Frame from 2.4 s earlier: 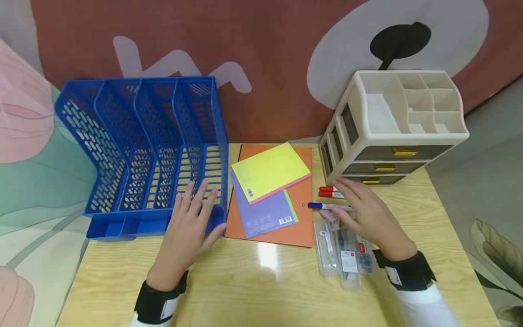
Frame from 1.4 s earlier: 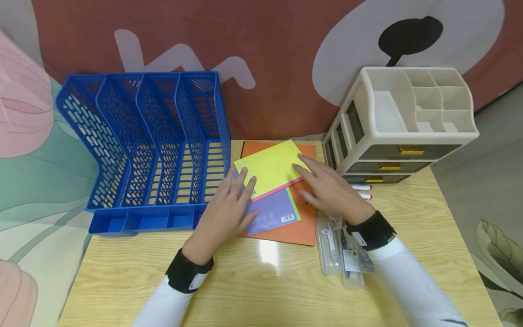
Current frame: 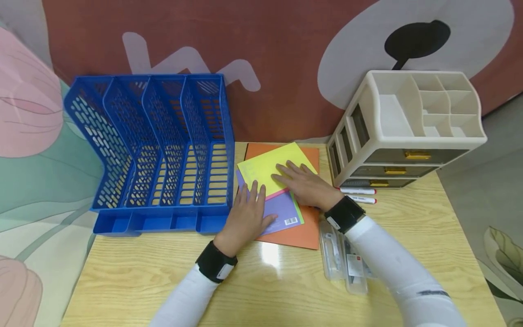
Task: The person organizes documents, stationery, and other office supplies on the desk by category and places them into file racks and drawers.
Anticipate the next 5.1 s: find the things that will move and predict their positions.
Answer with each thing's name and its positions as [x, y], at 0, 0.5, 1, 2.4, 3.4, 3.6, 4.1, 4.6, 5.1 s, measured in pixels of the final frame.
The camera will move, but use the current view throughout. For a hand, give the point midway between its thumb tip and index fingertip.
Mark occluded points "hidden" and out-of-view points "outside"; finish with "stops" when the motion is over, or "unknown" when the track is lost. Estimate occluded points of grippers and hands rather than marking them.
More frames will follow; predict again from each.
yellow notebook with pink spine: [274, 169] [278, 169] [293, 169] [286, 180] [286, 197] [282, 195] [284, 197] [284, 186] [278, 171]
left hand: [273, 202] [269, 197] [263, 187] [258, 174] [283, 190] [286, 190] [279, 197] [277, 191] [261, 187]
right hand: [284, 182] [283, 182] [299, 178] [317, 189] [301, 194] [303, 191] [300, 188] [302, 167] [323, 160]

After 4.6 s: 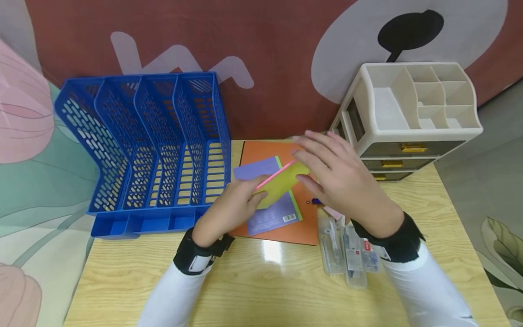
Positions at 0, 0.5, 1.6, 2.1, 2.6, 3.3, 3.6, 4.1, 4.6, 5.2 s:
yellow notebook with pink spine: [279, 183] [274, 169] [178, 139] [167, 133] [183, 129] [196, 126] [202, 129] [206, 137] [210, 138] [212, 140]
left hand: [274, 188] [258, 185] [192, 170] [181, 163] [191, 156] [198, 146] [203, 148] [208, 149] [215, 152] [223, 162]
right hand: [297, 164] [318, 156] [337, 183] [347, 194] [361, 197] [371, 200] [373, 200] [373, 202] stops

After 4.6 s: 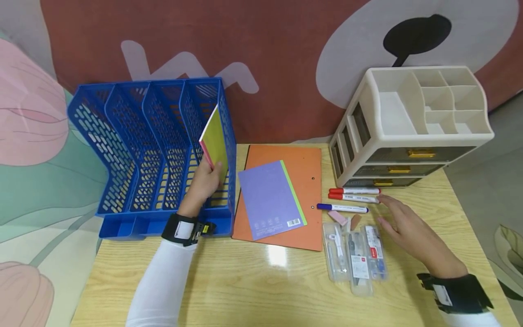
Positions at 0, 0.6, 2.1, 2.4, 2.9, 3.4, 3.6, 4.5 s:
left hand: [220, 156] [228, 165] [228, 159] [229, 159] [227, 159] [218, 154] [211, 159] [238, 205]
right hand: [381, 209] [383, 208] [386, 211] [387, 211] [383, 209] [364, 209] [356, 207] [310, 196]

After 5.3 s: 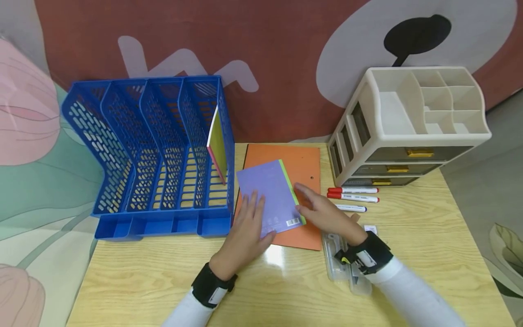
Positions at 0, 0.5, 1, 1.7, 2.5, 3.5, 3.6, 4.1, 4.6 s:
purple notebook with green spine: [270, 197] [270, 197] [272, 198] [272, 195] [272, 190] [276, 189] [276, 188] [274, 183] [280, 186]
left hand: [272, 214] [275, 223] [274, 222] [273, 222] [260, 202] [253, 194] [250, 194] [237, 192] [245, 198]
right hand: [298, 195] [303, 195] [307, 190] [302, 194] [295, 185] [305, 180] [309, 179] [318, 187] [311, 189]

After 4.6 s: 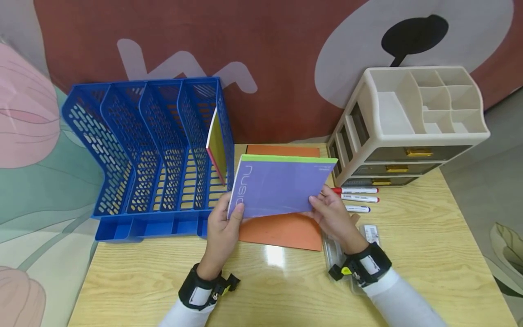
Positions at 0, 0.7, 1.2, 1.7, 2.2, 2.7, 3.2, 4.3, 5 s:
purple notebook with green spine: [279, 186] [291, 188] [293, 191] [294, 189] [293, 195] [286, 192] [239, 179] [130, 178] [112, 171]
left hand: [245, 199] [235, 190] [252, 178] [283, 175] [299, 187] [282, 191] [231, 180] [109, 185] unknown
right hand: [311, 189] [331, 180] [334, 182] [325, 182] [313, 190] [318, 182] [334, 184] [351, 197] [350, 206]

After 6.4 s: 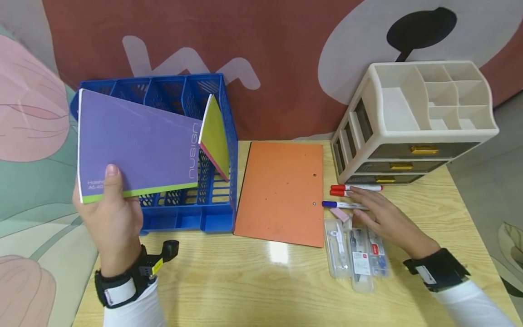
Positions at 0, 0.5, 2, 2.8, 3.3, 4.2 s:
purple notebook with green spine: [137, 148] [151, 143] [168, 149] [202, 129] [210, 131] [217, 134]
left hand: [108, 153] [127, 148] [153, 156] [197, 128] [207, 127] [221, 127]
right hand: [354, 204] [354, 205] [354, 207] [358, 210] [364, 213] [368, 216]

